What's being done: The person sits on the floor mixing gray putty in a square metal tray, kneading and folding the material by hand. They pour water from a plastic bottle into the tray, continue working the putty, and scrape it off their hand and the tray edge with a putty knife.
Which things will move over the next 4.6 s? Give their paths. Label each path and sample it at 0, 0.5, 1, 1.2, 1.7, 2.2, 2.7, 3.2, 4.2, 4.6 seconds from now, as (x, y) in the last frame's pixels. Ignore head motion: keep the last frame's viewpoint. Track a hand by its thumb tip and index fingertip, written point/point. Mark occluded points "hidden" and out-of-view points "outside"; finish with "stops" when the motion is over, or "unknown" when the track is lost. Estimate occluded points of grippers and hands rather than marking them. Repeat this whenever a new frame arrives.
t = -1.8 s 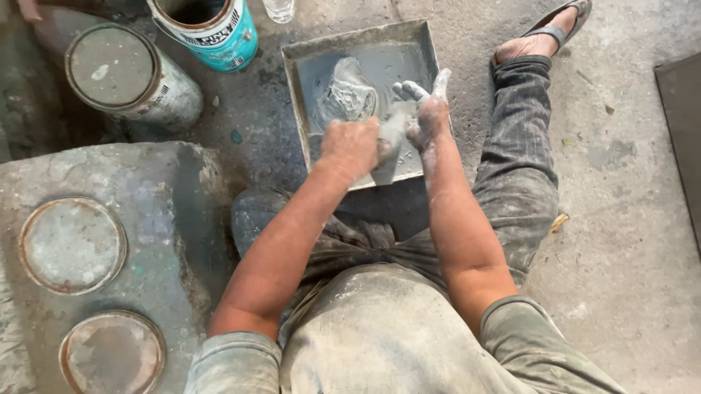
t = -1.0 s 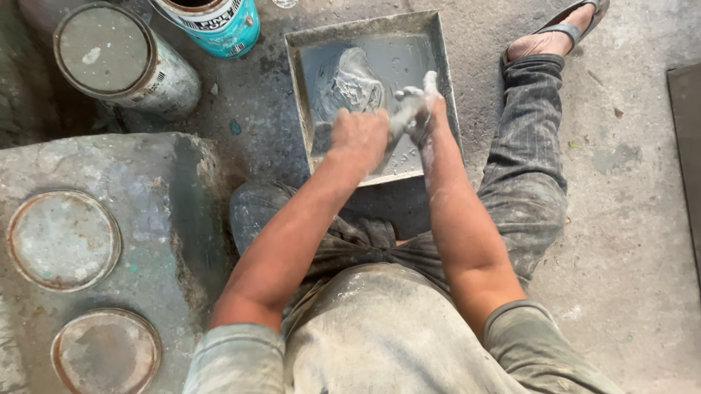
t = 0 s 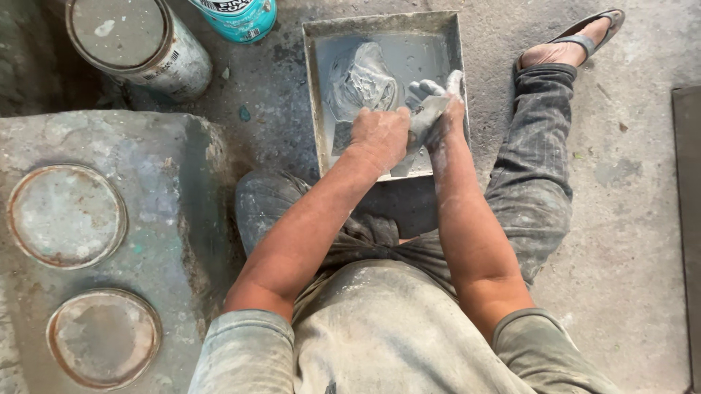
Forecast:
putty knife: (418, 127) (401, 95) (407, 127) (402, 117) (388, 97) (366, 79) (399, 97) (402, 112) (410, 119) (398, 96)
left hand: (399, 135)/(399, 124) (386, 103)/(385, 103) (393, 135)/(391, 130) (391, 133)/(384, 122) (394, 102)/(369, 95) (381, 95)/(357, 87) (394, 102)/(386, 94) (393, 112)/(390, 106) (400, 116)/(397, 114) (388, 105)/(387, 99)
right hand: (459, 74)/(421, 82) (462, 96)/(412, 92) (504, 73)/(457, 46) (500, 74)/(450, 49) (508, 89)/(461, 60) (514, 95)/(463, 64) (518, 86)/(465, 53) (522, 89)/(457, 55) (531, 92)/(462, 55) (518, 105)/(450, 72)

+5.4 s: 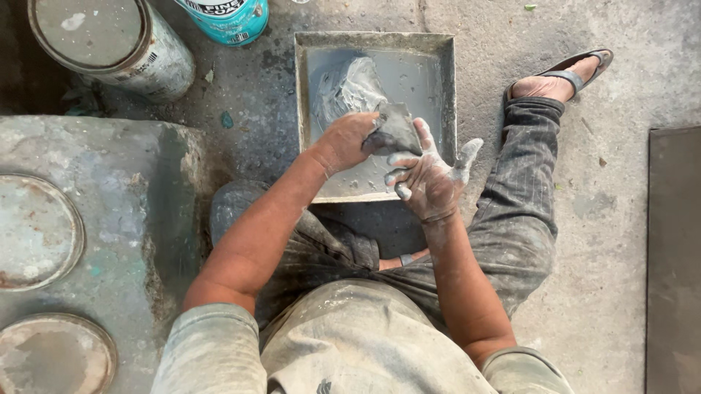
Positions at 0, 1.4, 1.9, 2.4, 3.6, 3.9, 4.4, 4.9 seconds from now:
putty knife: (391, 131) (392, 134) (383, 128) (384, 122) (362, 104) (341, 101) (376, 122) (378, 130)
left hand: (390, 135)/(381, 128) (380, 136)/(379, 128) (375, 134)/(374, 127) (378, 127)/(378, 121) (388, 149)/(389, 137) (378, 130)/(376, 124) stops
right hand: (484, 145)/(416, 117) (407, 180)/(414, 153) (421, 176)/(422, 177) (420, 165)/(412, 146) (443, 152)/(445, 138) (419, 177)/(400, 153) (390, 199)/(377, 175) (390, 193)/(382, 179)

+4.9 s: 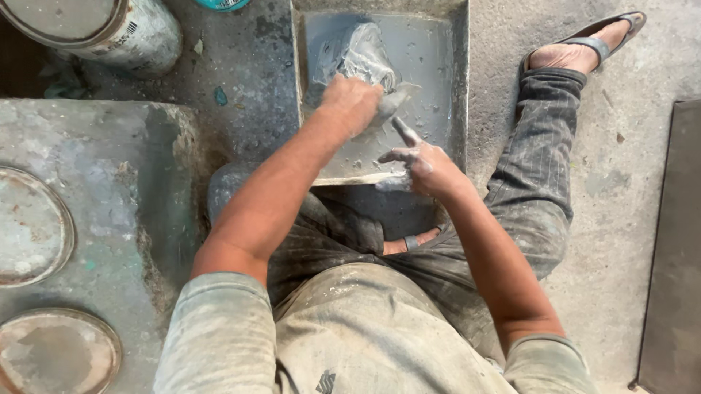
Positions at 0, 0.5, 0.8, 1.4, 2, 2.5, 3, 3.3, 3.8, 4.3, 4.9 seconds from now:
putty knife: (383, 104) (386, 105) (397, 116) (387, 101) (342, 71) (382, 98) (384, 112) (402, 123) (396, 118) (401, 115) (392, 129)
left hand: (380, 108)/(374, 105) (389, 107)/(375, 110) (391, 114)/(378, 116) (381, 102)/(374, 95) (380, 96)/(378, 89) (377, 108)/(374, 103) (379, 114)/(376, 113) (400, 123)/(389, 119) (394, 117)/(370, 117) (386, 120)/(380, 112) (379, 128)/(380, 124)
right hand: (396, 172)/(387, 157) (414, 162)/(405, 155) (416, 159)/(419, 153) (437, 162)/(431, 147) (409, 167)/(410, 158) (412, 173)/(392, 168) (406, 176)/(399, 171) (410, 172)/(407, 168) (426, 165)/(421, 155) (434, 176)/(429, 159) (513, 116)/(474, 79)

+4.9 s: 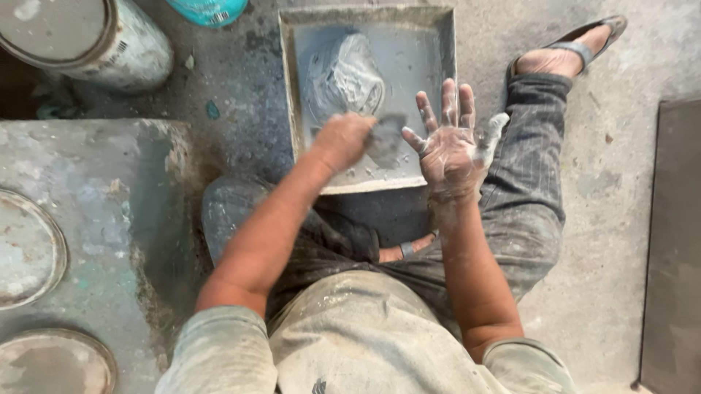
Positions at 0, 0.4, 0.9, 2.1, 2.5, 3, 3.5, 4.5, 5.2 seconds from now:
putty knife: (382, 137) (372, 118) (384, 114) (384, 135) (386, 137) (392, 134) (380, 145) (385, 138) (376, 142)
left hand: (370, 136)/(371, 132) (360, 121)/(357, 122) (371, 124)/(362, 120) (379, 139)/(371, 125) (370, 139)/(367, 132) (386, 134)/(373, 133) (379, 133)/(368, 131) (367, 139)/(367, 134) (377, 140)/(371, 138)
right hand: (498, 121)/(459, 86) (488, 142)/(445, 102) (475, 136)/(435, 103) (357, 216)/(356, 192) (345, 218)/(357, 188) (393, 204)/(393, 199) (402, 200)/(409, 197) (404, 125)/(418, 100) (405, 138)/(414, 85)

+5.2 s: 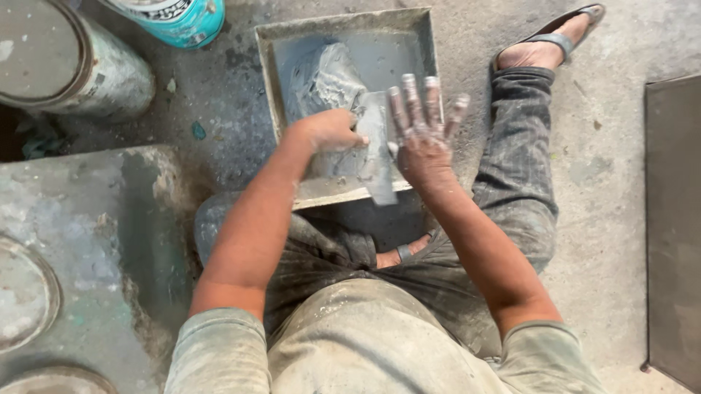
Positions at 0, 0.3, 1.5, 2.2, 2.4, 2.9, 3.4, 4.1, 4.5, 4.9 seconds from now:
putty knife: (364, 148) (362, 168) (350, 146) (370, 155) (360, 144) (373, 157) (375, 150) (379, 147) (370, 129) (387, 151)
left hand: (364, 145)/(359, 144) (360, 147)/(355, 148) (354, 142)/(341, 126) (359, 147)/(349, 147) (351, 141)/(343, 147) (361, 149)/(347, 148) (361, 143)/(369, 137) (365, 146)/(372, 141) (362, 134)/(370, 123) (380, 152)/(403, 140)
right hand: (392, 142)/(397, 89) (384, 134)/(372, 85) (381, 122)/(419, 66) (393, 122)/(437, 76) (391, 113)/(432, 84) (396, 108)/(400, 101) (402, 109)/(386, 109) (428, 135)/(361, 160) (402, 145)/(369, 189) (449, 145)/(374, 175)

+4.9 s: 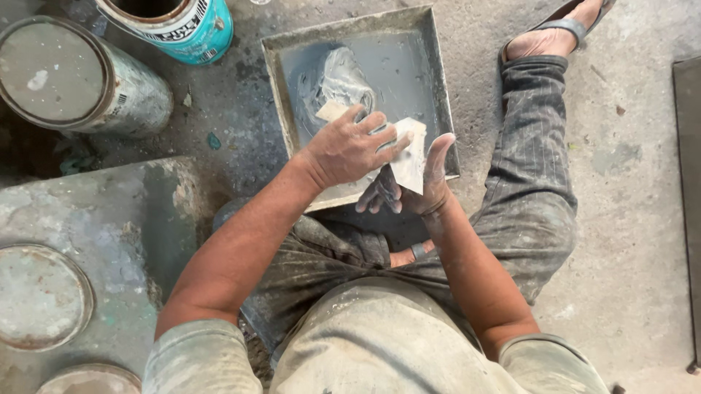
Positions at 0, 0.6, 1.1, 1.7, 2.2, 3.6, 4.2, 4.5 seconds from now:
putty knife: (394, 148) (387, 127) (406, 153) (391, 157) (343, 132) (385, 151) (395, 168) (395, 168)
left hand: (387, 150)/(410, 136) (369, 127)/(388, 113) (390, 153)/(387, 149) (375, 150)/(373, 150) (338, 133)/(331, 140) (377, 145)/(380, 144) (299, 165)/(292, 158) (308, 157)/(287, 136)
right hand: (457, 139)/(382, 173) (433, 144)/(388, 162) (482, 129)/(425, 93) (390, 171)/(413, 113) (436, 154)/(407, 123) (408, 182)/(409, 160) (373, 109)/(381, 83) outside

